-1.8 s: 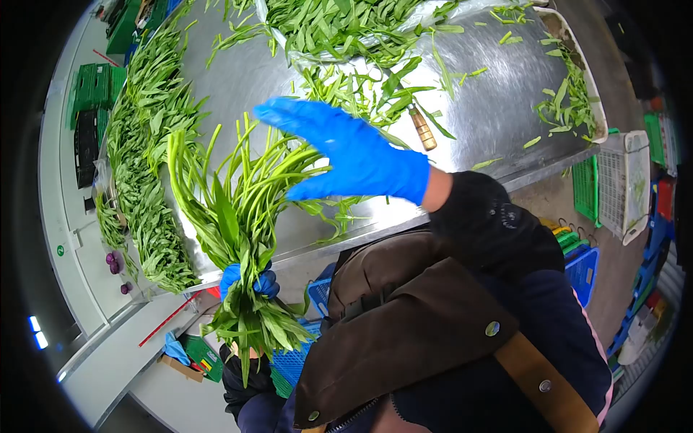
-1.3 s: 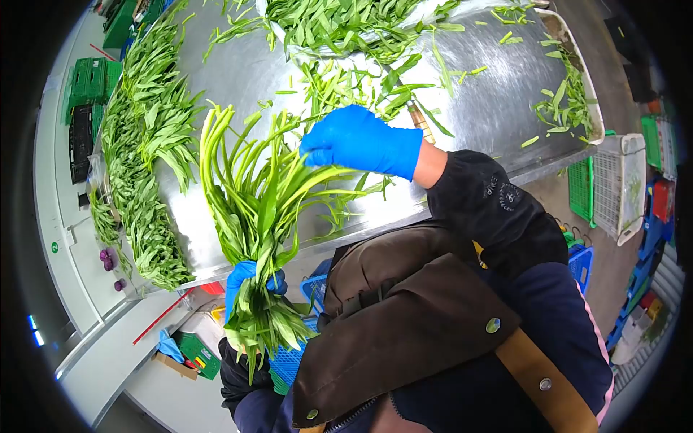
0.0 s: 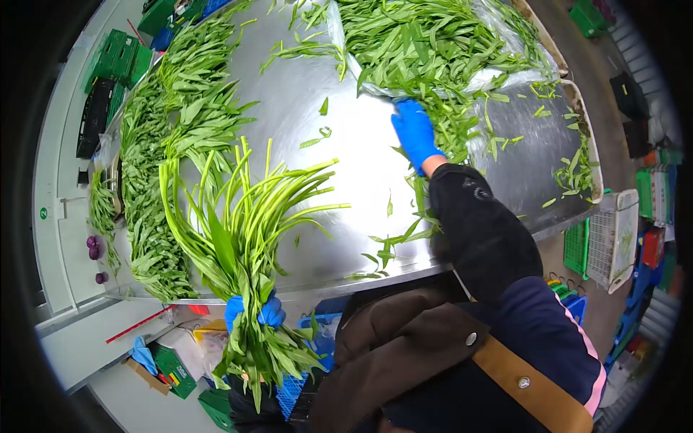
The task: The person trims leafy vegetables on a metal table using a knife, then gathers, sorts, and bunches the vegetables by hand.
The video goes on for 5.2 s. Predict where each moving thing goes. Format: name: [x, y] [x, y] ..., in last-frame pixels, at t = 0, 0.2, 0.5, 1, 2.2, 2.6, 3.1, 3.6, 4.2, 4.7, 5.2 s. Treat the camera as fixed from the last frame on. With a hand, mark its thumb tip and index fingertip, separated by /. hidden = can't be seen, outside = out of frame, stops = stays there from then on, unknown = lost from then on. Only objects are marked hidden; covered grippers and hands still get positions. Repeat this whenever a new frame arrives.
bunch of water spinach: [240, 254] [222, 245] [255, 192] [270, 206] [259, 228] [256, 231] [266, 222] [341, 233] [346, 243] [337, 236] [321, 223]
heap of leaf trimmings: [446, 130] [438, 158] stops
left hand: [243, 300]/[257, 297] [223, 286]/[237, 286] [244, 231]/[240, 205] [249, 243]/[228, 191] [296, 239]/[305, 229] [283, 246]/[289, 229] [312, 263]/[305, 241] [364, 287]/[361, 268] [366, 297]/[355, 274] [358, 286]/[354, 269] [332, 291]/[333, 282]
right hand: [387, 124]/[389, 102] [350, 173]/[346, 145] [364, 229]/[353, 203] [374, 192]/[367, 170] [288, 225]/[302, 215] [288, 235]/[301, 197] [316, 254]/[320, 223] [370, 287]/[371, 265] [371, 297]/[363, 277] [370, 289]/[364, 279] [373, 261]/[365, 256]

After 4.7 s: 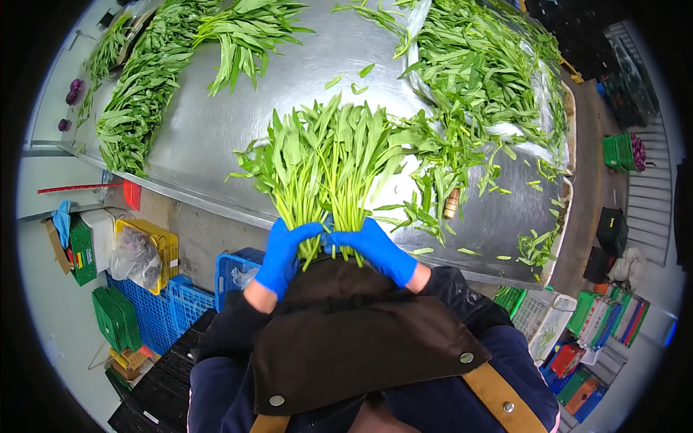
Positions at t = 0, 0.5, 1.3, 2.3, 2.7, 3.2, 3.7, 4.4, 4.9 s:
bunch of water spinach: [325, 173] [317, 153] [207, 137] [327, 134] [324, 127] [170, 64] [397, 165] [289, 159] outside
left hand: [319, 230]/[321, 213] [292, 223]/[294, 216] [170, 152]/[170, 152] [325, 185]/[332, 177] [343, 189]/[342, 172] [178, 114]/[183, 104] [367, 214]/[383, 197] [206, 159]/[229, 149] [178, 159]/[167, 146]
right hand: [330, 237]/[327, 226] [349, 211]/[340, 206] [442, 94]/[422, 97] [333, 187]/[334, 172] [321, 211]/[327, 168] [327, 221]/[326, 188] [353, 225]/[326, 146] [245, 148]/[206, 119] outside

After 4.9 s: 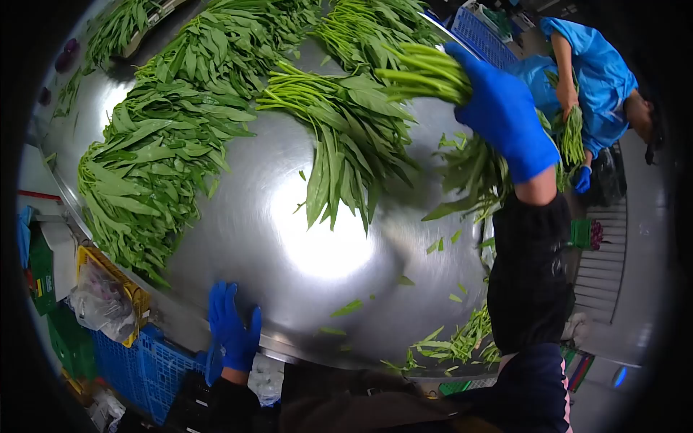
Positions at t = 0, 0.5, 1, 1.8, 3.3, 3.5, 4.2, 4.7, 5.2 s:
bunch of water spinach: [466, 119] [334, 89] [350, 98] [350, 98] hidden hidden hidden hidden hidden
curved knife with wooden handle: hidden hidden hidden hidden [521, 344] [535, 346] [526, 341] [534, 329] [535, 326]
clear plastic sheet: [511, 227] [511, 227] [511, 227] [511, 227] [511, 227] [511, 227] [511, 227] [511, 227] [518, 239]
heap of leaf trimmings: [466, 336] [466, 336] [466, 336] [466, 336] [466, 336] [524, 330] [518, 332] [518, 341] [518, 341]
left hand: [255, 311]/[233, 288] [253, 308]/[238, 284] [253, 308]/[242, 285] [372, 200]/[379, 164] [474, 285]/[483, 264] [489, 336]/[498, 317] [513, 306]/[526, 295] [543, 281]/[556, 260] [530, 284]/[543, 270]
right hand: [463, 104]/[447, 47] [307, 73]/[318, 43] [385, 198]/[388, 186] [393, 195]/[391, 191] [502, 343]/[495, 342] [516, 347]/[509, 341] [511, 335]/[507, 331] [514, 335]/[514, 332] [515, 336]/[517, 331]

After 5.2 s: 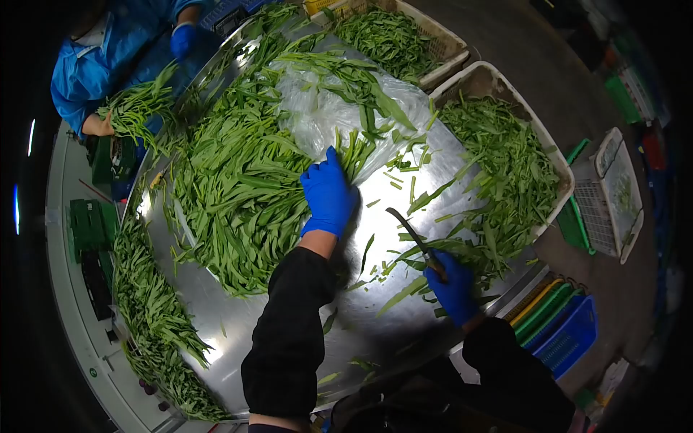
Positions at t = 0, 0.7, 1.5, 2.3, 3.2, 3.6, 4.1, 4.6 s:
curved knife with wooden handle: [420, 244] [421, 245] [423, 183] [452, 177] [427, 120] [374, 155] [381, 165] [381, 164]
clear plastic sheet: [303, 152] [286, 180] [315, 177] stops
small handful of green stems: hidden hidden [322, 225] [284, 270] hidden hidden hidden hidden
left hand: [350, 188]/[329, 149] [230, 247]/[236, 231] [349, 245]/[335, 215] [320, 290]/[291, 242] [342, 263]/[332, 239] [273, 207]/[257, 186] [284, 187]/[261, 153] [271, 185]/[249, 145]
right hand: [429, 270]/[432, 255] [430, 270]/[437, 253] [401, 215]/[403, 209] [435, 193]/[442, 182] [417, 140]/[421, 113] [360, 176]/[358, 166] [370, 183]/[367, 169] [369, 184]/[366, 171]

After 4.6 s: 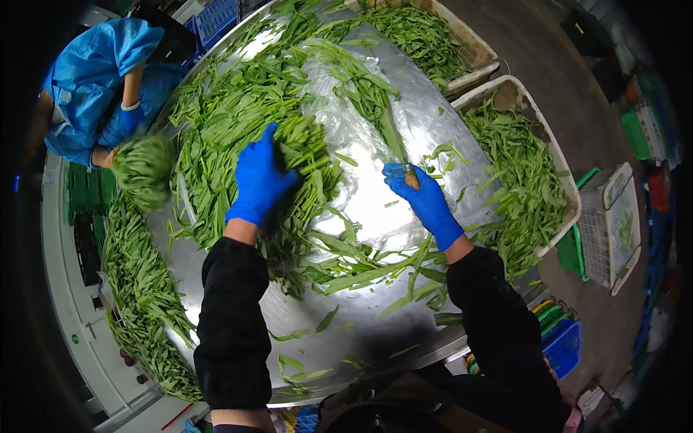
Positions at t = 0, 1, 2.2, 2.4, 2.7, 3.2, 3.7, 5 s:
curved knife with wooden handle: [407, 166] [299, 174] [284, 140] [279, 136] [278, 137] [343, 310] [272, 339] [309, 333]
bunch of water spinach: [287, 173] [238, 167] [210, 196] [166, 250] [152, 362] [230, 364] [231, 361] [224, 378]
left hand: [289, 172]/[270, 125] [225, 177]/[208, 156] [198, 207]/[182, 189] [167, 259]/[147, 241] [142, 368]/[117, 360] [267, 376]/[217, 351] [265, 354]/[228, 336] [217, 363]/[194, 349]
right hand: [393, 184]/[391, 170] [282, 190]/[276, 169] [265, 148]/[260, 129] [260, 148]/[259, 129] [255, 168]/[250, 150] [319, 349]/[320, 333] [261, 372]/[261, 366] [295, 370]/[292, 357]

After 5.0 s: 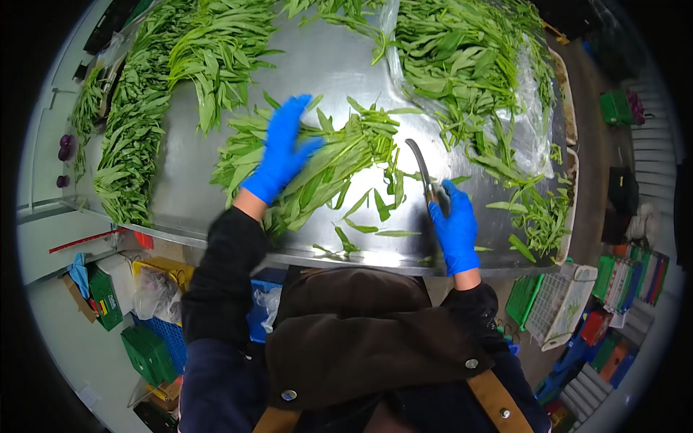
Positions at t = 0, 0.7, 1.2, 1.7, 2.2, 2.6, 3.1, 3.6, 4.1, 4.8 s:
bunch of water spinach: [303, 168] [312, 169] [316, 155] [333, 138] [378, 147] [338, 178] [360, 186] [360, 187] [370, 194] [369, 210]
left hand: [319, 140]/[308, 101] [285, 198]/[270, 145] [271, 179]/[261, 135] [257, 164]/[286, 135] [292, 174]/[289, 112] [260, 189]/[257, 143] [281, 204]/[308, 157] [285, 212]/[288, 159] [295, 208]/[293, 158] [298, 215]/[278, 157]
right hand: [433, 200]/[447, 184] [298, 195]/[297, 205] [289, 197]/[284, 199] [395, 221]/[382, 216] [410, 168]/[399, 141] [376, 217]/[369, 209] [441, 185]/[450, 173] [428, 173]/[432, 162] [407, 183]/[412, 170] [442, 146]/[431, 119]

